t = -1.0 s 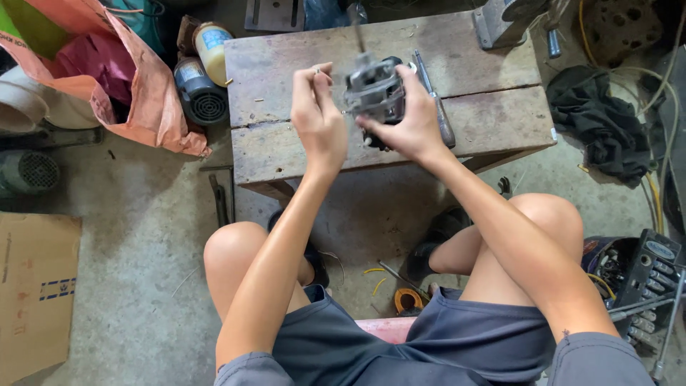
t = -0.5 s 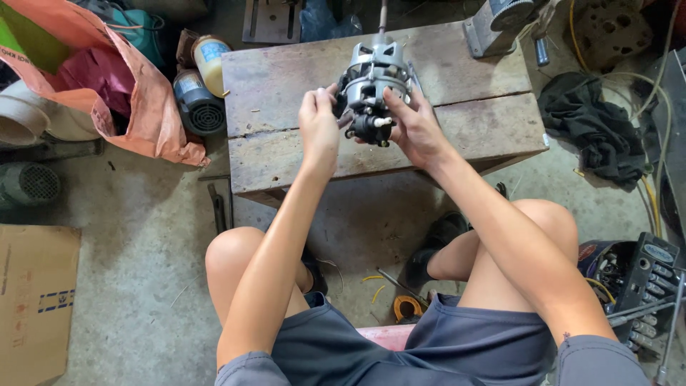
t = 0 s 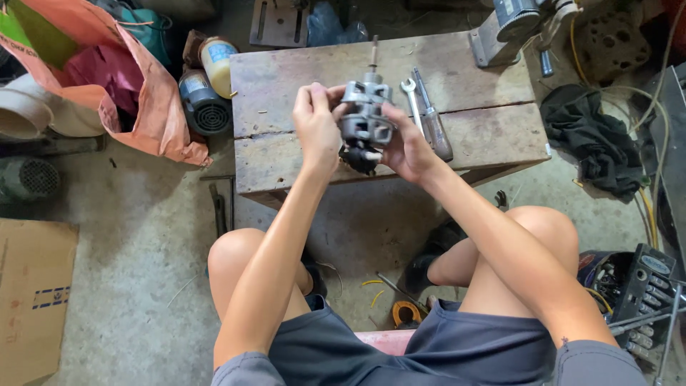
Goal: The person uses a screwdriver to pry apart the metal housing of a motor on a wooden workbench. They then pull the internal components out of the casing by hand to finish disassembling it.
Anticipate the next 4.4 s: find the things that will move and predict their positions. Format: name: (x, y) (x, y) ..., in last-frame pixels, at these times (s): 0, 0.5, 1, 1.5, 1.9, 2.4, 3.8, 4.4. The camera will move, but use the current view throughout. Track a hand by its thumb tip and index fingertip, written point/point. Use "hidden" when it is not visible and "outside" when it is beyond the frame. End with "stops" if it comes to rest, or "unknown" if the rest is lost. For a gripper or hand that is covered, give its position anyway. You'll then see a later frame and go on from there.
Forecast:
silver fan motor with shaft, black gearbox and bracket: (367, 118) (382, 117) (382, 117) (386, 122) (389, 124) (399, 116) stops
left hand: (315, 85)/(331, 94) (317, 72)/(322, 75) (283, 71)/(296, 89) (301, 59)/(307, 78) (308, 63)/(313, 82) (353, 88)/(354, 87) (387, 123)/(383, 118) (389, 125)/(385, 122)
right hand: (388, 110)/(363, 109) (404, 97)/(368, 98) (405, 98)/(370, 98) (390, 90)/(378, 99) (394, 90)/(383, 101) (409, 82)/(396, 95) (405, 84)/(393, 100) (405, 86)/(393, 102)

